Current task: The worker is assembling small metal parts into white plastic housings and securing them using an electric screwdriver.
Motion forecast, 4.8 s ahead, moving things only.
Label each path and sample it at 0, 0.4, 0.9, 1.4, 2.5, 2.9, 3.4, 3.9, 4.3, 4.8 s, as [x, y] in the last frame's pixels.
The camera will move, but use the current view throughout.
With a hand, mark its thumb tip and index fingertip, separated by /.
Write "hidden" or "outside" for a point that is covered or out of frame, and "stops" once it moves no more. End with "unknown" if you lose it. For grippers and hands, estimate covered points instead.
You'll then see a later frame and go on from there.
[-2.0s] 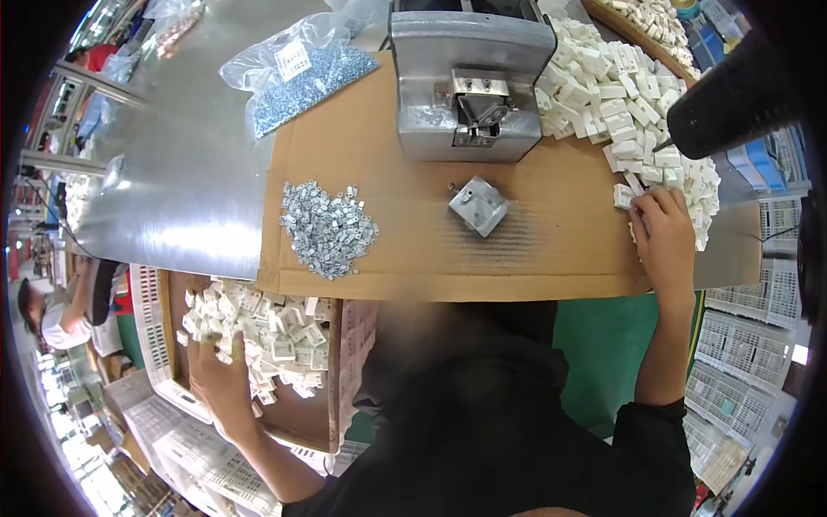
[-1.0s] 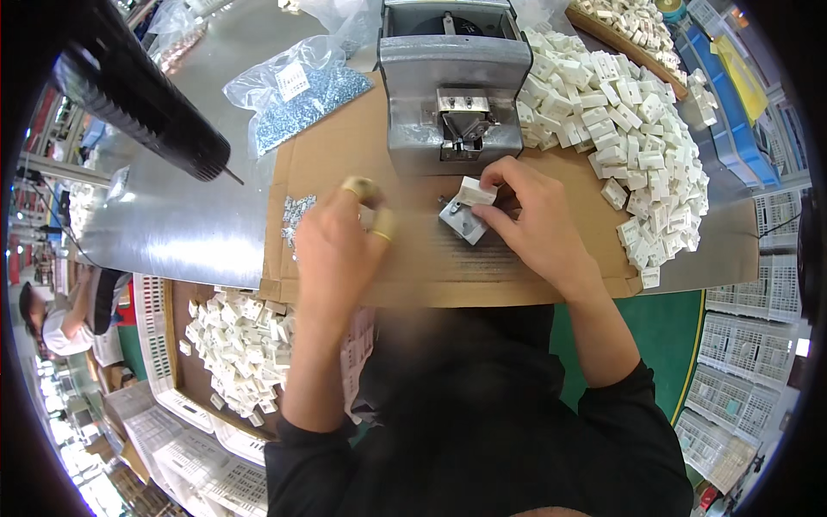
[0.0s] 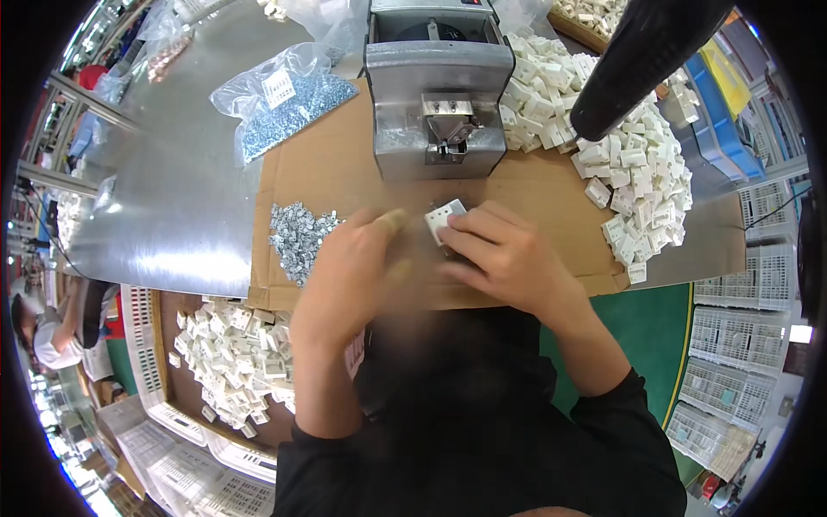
black electric screwdriver: [642, 58] [473, 37] [595, 47] [594, 69] [471, 43] stops
white plastic housing: [443, 222] [446, 222] [451, 223] [448, 224] [407, 240] hidden hidden hidden hidden hidden
white plastic housing: hidden hidden hidden hidden hidden [598, 193] [561, 213] [481, 196] [472, 192] [463, 204]
left hand: [414, 255]/[404, 216] [462, 238]/[439, 198] [464, 241]/[440, 206] [462, 241]/[435, 202] [419, 243]/[380, 245] [241, 342]/[224, 345] [358, 247]/[359, 235] [421, 222]/[411, 208] [444, 213]/[432, 198] [437, 220]/[431, 210]
right hand: [457, 260]/[451, 238] outside [657, 59]/[512, 28] [652, 106]/[510, 14] [566, 161]/[551, 118] [596, 199]/[599, 183] [562, 211]/[560, 192] [481, 207]/[466, 176] [466, 201]/[474, 184] [463, 218]/[467, 192]

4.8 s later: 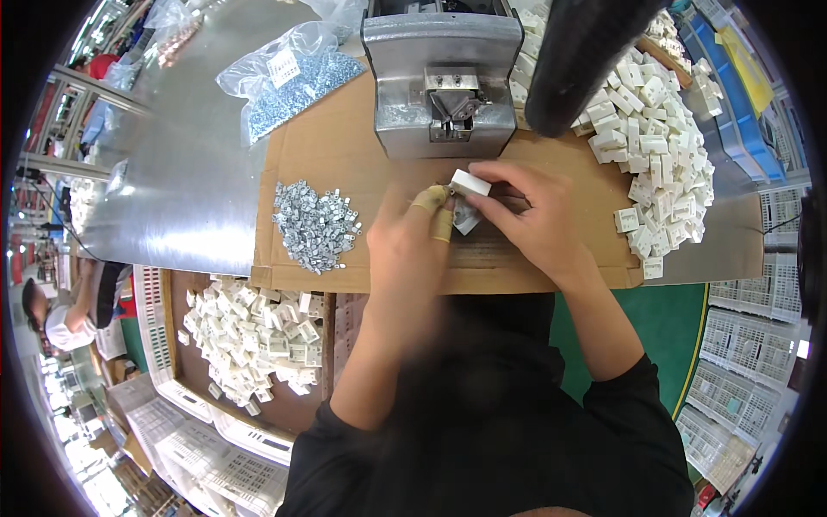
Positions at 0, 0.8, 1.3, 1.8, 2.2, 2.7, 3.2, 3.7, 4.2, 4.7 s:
black electric screwdriver: [584, 58] [191, 17] [564, 15] [569, 58] [467, 59] [476, 56] stops
white plastic housing: [470, 185] [452, 205] [461, 202] [458, 201] [459, 206] [429, 212] hidden hidden hidden hidden
white plastic housing: hidden hidden hidden hidden hidden hidden [564, 92] [490, 174] [474, 181] [456, 194]
left hand: [444, 201]/[437, 190] [459, 234]/[443, 182] [463, 224]/[445, 183] [466, 219]/[443, 181] [469, 218]/[435, 205] [439, 216]/[403, 200] [309, 257]/[299, 245] [354, 214]/[353, 201] [449, 196]/[439, 182] [438, 208]/[428, 190]
right hand: [470, 199]/[475, 172] [168, 41]/outside [640, 23]/[493, 18] [604, 98]/[473, 100] [446, 98]/[445, 18] [508, 79]/[509, 12] [565, 97]/[568, 76] [493, 180]/[499, 158] [478, 189]/[480, 167] [465, 215]/[460, 192]

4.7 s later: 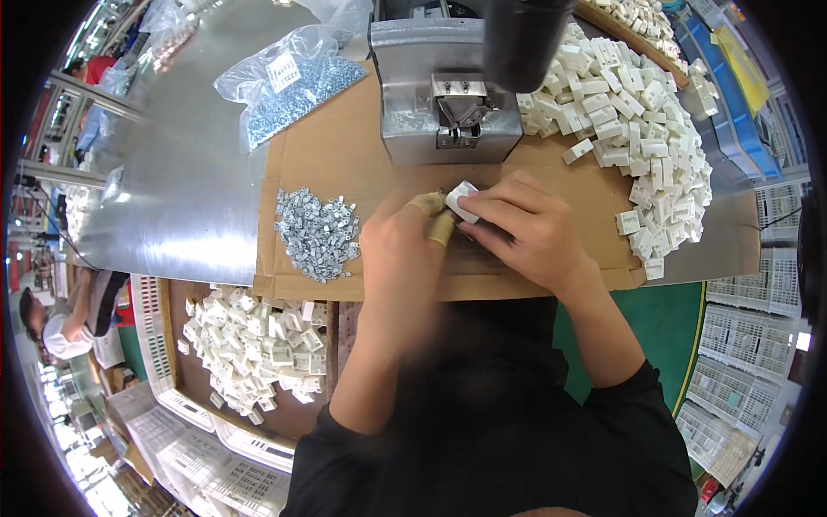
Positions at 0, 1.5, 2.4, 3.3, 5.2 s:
black electric screwdriver: [527, 36] [595, 75] [578, 94] [643, 61] [643, 61]
white plastic housing: [463, 200] [458, 211] [460, 212] [283, 314] hidden
left hand: [443, 214]/[433, 196] [459, 231]/[444, 187] [466, 229]/[442, 200] [301, 300]/[272, 309] [440, 210]/[428, 193]
right hand: [471, 221]/[466, 199] [695, 129]/[535, 4] [659, 179]/[516, 26] [612, 126]/[596, 93] [465, 213]/[465, 187]

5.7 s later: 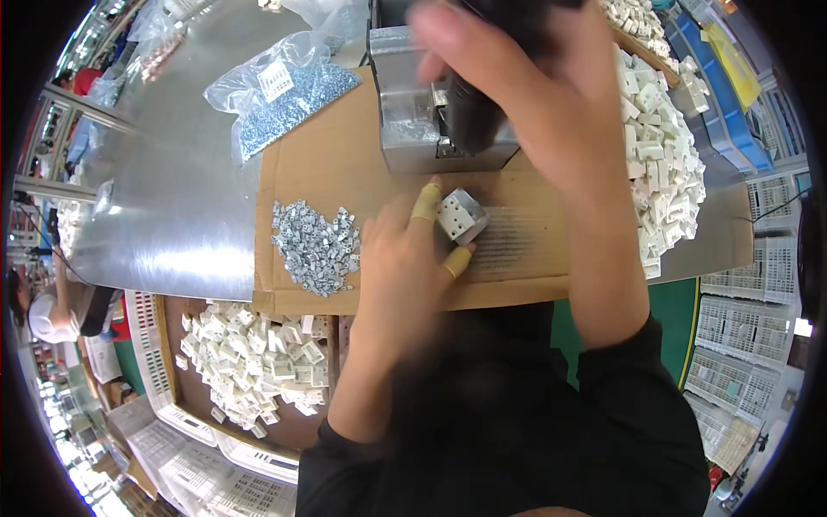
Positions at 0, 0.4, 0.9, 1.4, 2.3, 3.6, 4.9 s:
black electric screwdriver: [491, 58] [535, 50] [590, 89] [473, 78] [304, 73] stops
white plastic housing: hidden hidden hidden hidden [556, 119] [481, 192] [448, 213]
left hand: [457, 247]/[435, 182] [461, 231]/[437, 194] [464, 233]/[436, 193] [466, 227]/[432, 220] [267, 341]/[247, 342] [428, 216]/[425, 200] [425, 226]/[419, 203]
right hand: outside [643, 12]/outside [658, 131]/[499, 111] [450, 111]/[424, 58] [550, 121]/[550, 105] [474, 200]/[479, 181] [450, 233]/[450, 208]

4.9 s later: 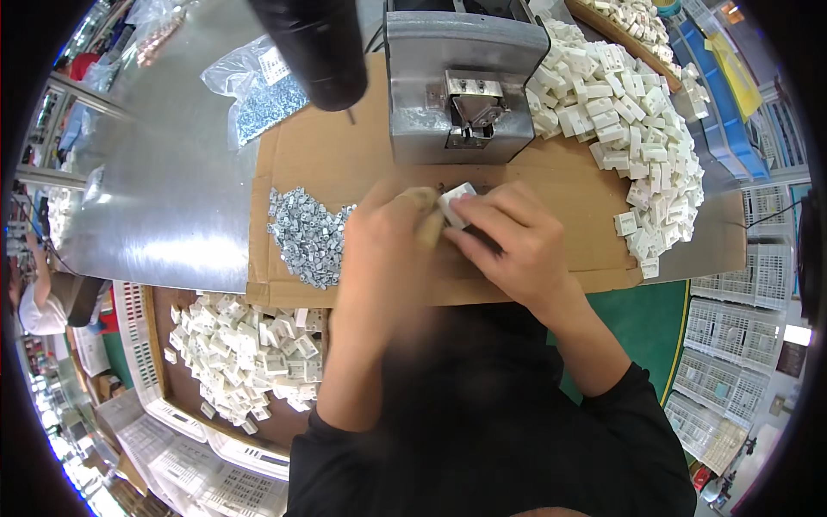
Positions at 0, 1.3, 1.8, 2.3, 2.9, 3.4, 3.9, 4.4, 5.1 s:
black electric screwdriver: [317, 45] [606, 63] [538, 78] [477, 68] [575, 46] stops
white plastic housing: hidden hidden hidden hidden [555, 126] [543, 198] [480, 190] [470, 190] [464, 208]
left hand: [430, 217]/[425, 193] [466, 229]/[437, 187] [470, 229]/[434, 211] [469, 220]/[436, 216] [277, 289]/[262, 275] [345, 205]/[336, 199] [439, 205]/[433, 189] [448, 206]/[435, 185] [463, 241]/[440, 174]
right hand: [457, 225]/[459, 199] [669, 75]/[536, 6] [578, 123]/[471, 24] [487, 110]/[464, 25] [565, 127]/[561, 102] [549, 187]/[532, 169] [483, 199]/[483, 166] [475, 208]/[472, 182] [503, 81]/[508, 25]

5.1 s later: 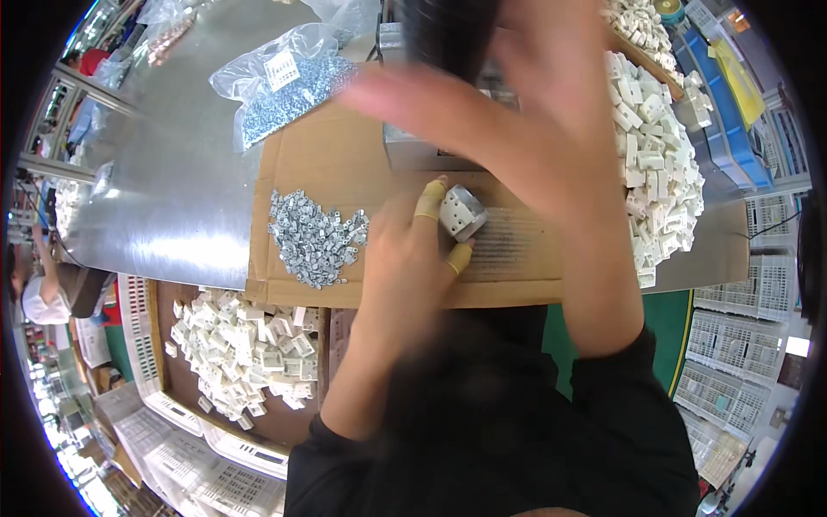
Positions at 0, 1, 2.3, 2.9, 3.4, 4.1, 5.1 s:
black electric screwdriver: [450, 32] [579, 54] [420, 64] [701, 86] stops
white plastic housing: hidden hidden hidden [532, 137] [535, 194] [474, 209] [465, 191]
left hand: [456, 248]/[433, 182] [455, 235]/[431, 194] [469, 230]/[434, 228] [278, 328]/[252, 329] [359, 224]/[363, 211] [363, 236]/[364, 221] [430, 218]/[426, 196]
right hand: [472, 92]/[484, 36] [701, 83]/[516, 37] [405, 122]/[404, 32] [532, 138]/[536, 120] [541, 205]/[541, 192] [474, 214]/[467, 186] [464, 199]/[478, 182]

